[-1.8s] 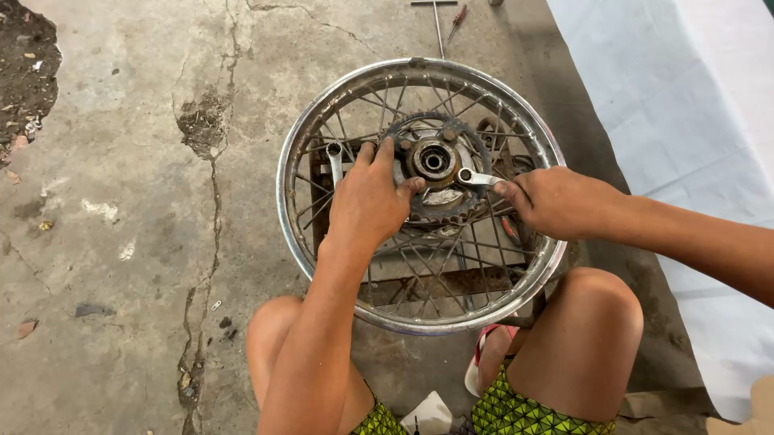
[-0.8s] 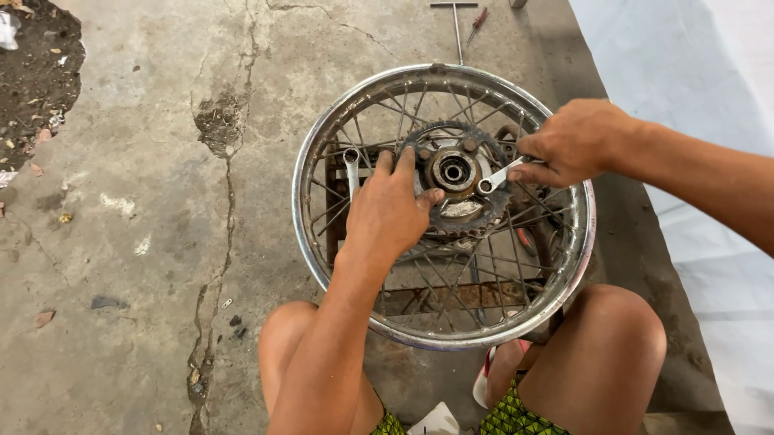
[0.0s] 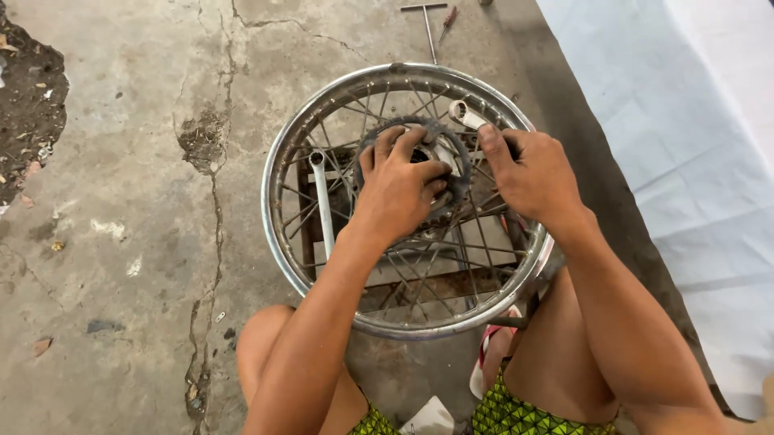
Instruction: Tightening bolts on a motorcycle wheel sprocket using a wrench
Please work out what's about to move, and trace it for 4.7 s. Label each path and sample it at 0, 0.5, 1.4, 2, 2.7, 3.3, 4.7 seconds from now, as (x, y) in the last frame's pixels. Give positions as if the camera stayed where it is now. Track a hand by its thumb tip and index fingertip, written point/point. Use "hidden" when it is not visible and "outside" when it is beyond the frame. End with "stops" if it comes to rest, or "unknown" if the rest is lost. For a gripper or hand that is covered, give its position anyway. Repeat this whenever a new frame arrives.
silver double-ended ring wrench: (486, 129) (478, 139) (482, 130) (483, 130) (485, 128) (497, 126) (521, 121)
left hand: (444, 180)/(443, 168) (434, 159)/(434, 154) (416, 164)/(420, 149) (415, 160)/(417, 155) (420, 148)/(422, 135) (439, 148)/(437, 131) (360, 165)/(355, 152)
right hand: (484, 128)/(500, 176) (475, 135)/(496, 178) (465, 159)/(466, 149) (469, 158)/(468, 155) (472, 158)/(468, 151) (469, 156)/(471, 143) (524, 137)/(523, 134)

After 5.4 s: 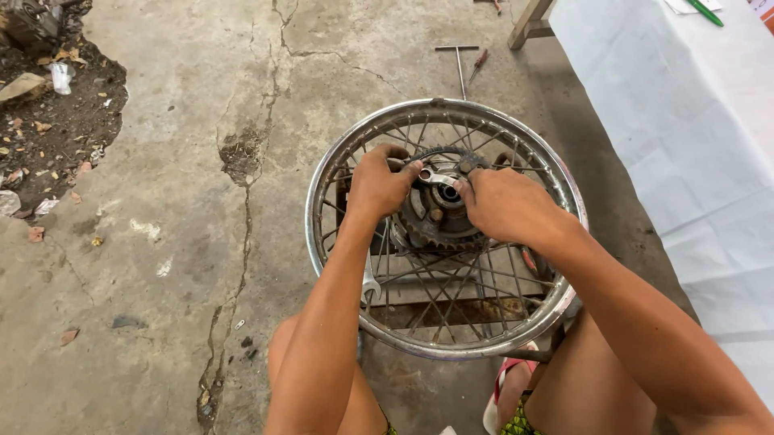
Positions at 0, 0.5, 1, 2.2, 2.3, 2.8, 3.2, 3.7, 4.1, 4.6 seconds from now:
silver double-ended ring wrench: (463, 186) (470, 191) (446, 214) (393, 197) (382, 193) (363, 182) (347, 173) (401, 140) (419, 127) (454, 126)
left hand: (418, 165)/(405, 155) (427, 167)/(413, 154) (426, 161)/(418, 147) (274, 142)/(283, 137) (231, 151)/(242, 146) (347, 196)/(340, 174) (409, 212)/(381, 212) (403, 207)/(389, 215) (409, 203)/(389, 209) (411, 200)/(391, 208)
right hand: (467, 179)/(476, 188) (481, 198)/(497, 214) (445, 243)/(453, 220) (333, 264)/(366, 242) (333, 232)/(355, 228) (310, 172)/(301, 171) (299, 186)/(317, 193) (336, 91)/(340, 99) (402, 65)/(392, 82) (478, 73)/(465, 84)

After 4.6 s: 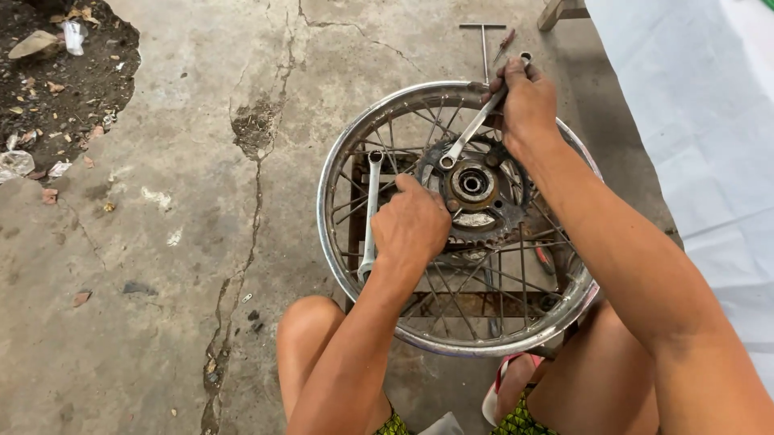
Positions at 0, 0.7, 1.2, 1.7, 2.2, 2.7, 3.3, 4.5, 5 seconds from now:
silver double-ended ring wrench: (483, 116) (462, 122) (447, 119) (436, 116) (430, 118) (425, 118) (379, 142) (514, 127) (509, 207)
left hand: (432, 191)/(409, 198) (444, 165)/(406, 181) (414, 155)/(391, 169) (347, 130)/(344, 121) (353, 135)/(350, 121) (346, 178)/(331, 170) (360, 180)/(337, 170) (444, 175)/(444, 151) (435, 174)/(451, 160)
right hand: (514, 60)/(499, 71) (462, 60)/(464, 66) (415, 47)/(419, 65) (398, 55)/(404, 67) (381, 71)/(391, 77) (371, 80)/(379, 79) (329, 136)/(354, 148) (576, 84)/(558, 91) (538, 248)/(538, 224)

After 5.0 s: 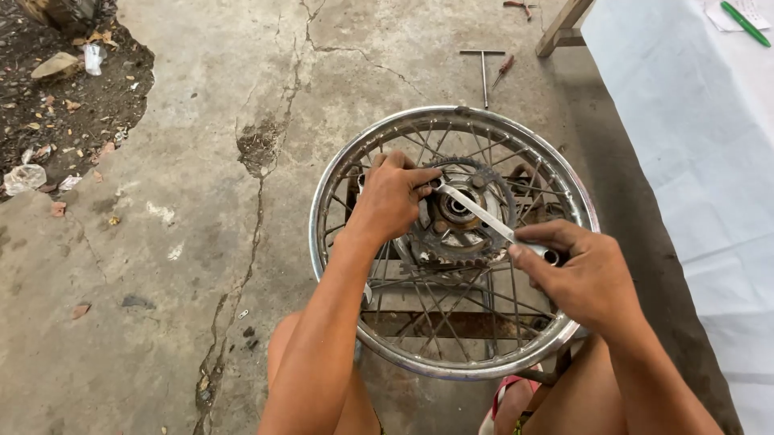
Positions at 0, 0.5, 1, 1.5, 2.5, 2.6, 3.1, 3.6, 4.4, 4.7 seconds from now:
silver double-ended ring wrench: (489, 219) (470, 232) (500, 207) (495, 191) (477, 167) (476, 164) (481, 199) (472, 216) (484, 199) (486, 192)
left hand: (422, 187)/(438, 173) (428, 186)/(440, 177) (433, 185)/(438, 177) (436, 193)/(432, 180) (428, 198)/(429, 177) (430, 199)/(426, 176) (434, 176)/(417, 186) (444, 181)/(419, 183) (441, 178)/(417, 180) (433, 175)/(418, 183)
right hand: (515, 259)/(517, 237) (486, 274)/(488, 260) (536, 232)/(535, 218) (508, 195)/(517, 185) (476, 171)/(507, 165) (478, 167)/(508, 157) (483, 202)/(511, 229) (470, 227)/(494, 260) (488, 209)/(511, 231) (488, 201)/(519, 214)

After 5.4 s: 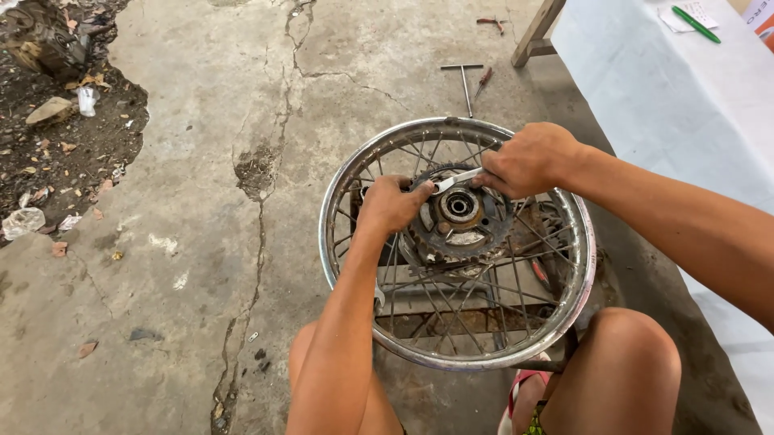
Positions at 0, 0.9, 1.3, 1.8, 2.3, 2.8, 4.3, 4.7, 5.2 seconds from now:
silver double-ended ring wrench: (476, 173) (471, 160) (474, 182) (456, 220) (447, 233) (461, 228) (482, 185) (481, 177) (478, 157)
left hand: (434, 185)/(412, 187) (419, 168)/(411, 210) (425, 175)/(416, 209) (432, 186)/(416, 204) (437, 188)/(417, 198) (432, 185)/(415, 193) (424, 182)/(407, 179) (424, 187)/(409, 182) (429, 177)/(414, 186)
right hand: (483, 179)/(508, 171) (473, 169)/(507, 176) (472, 181)/(505, 206) (460, 224)/(456, 251) (443, 235)/(433, 248) (462, 231)/(458, 255) (486, 192)/(520, 188) (483, 183)/(508, 170) (483, 167)/(511, 156)

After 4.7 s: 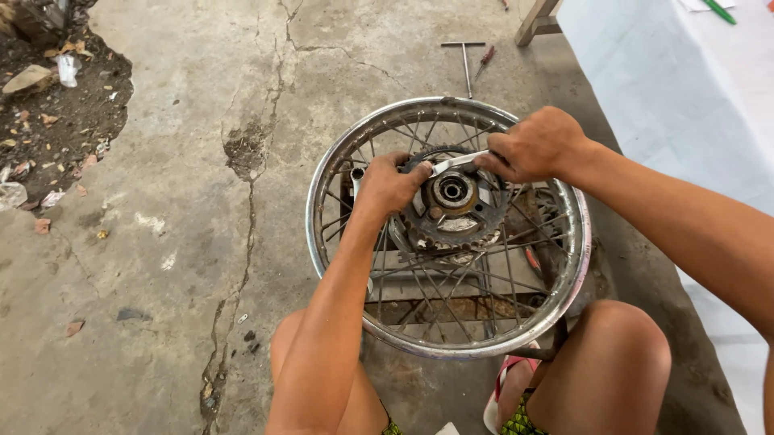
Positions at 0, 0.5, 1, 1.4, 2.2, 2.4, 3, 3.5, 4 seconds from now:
silver double-ended ring wrench: (481, 156) (479, 135) (480, 180) (469, 212) (437, 217) (436, 219) (444, 211) (448, 212) (458, 208)
right hand: (483, 162)/(510, 149) (483, 145)/(513, 135) (489, 184)/(524, 204) (481, 233)/(490, 224) (434, 236)/(421, 235) (431, 233)/(436, 223) (438, 220)/(438, 252) (443, 226)/(453, 250) (460, 228)/(469, 243)

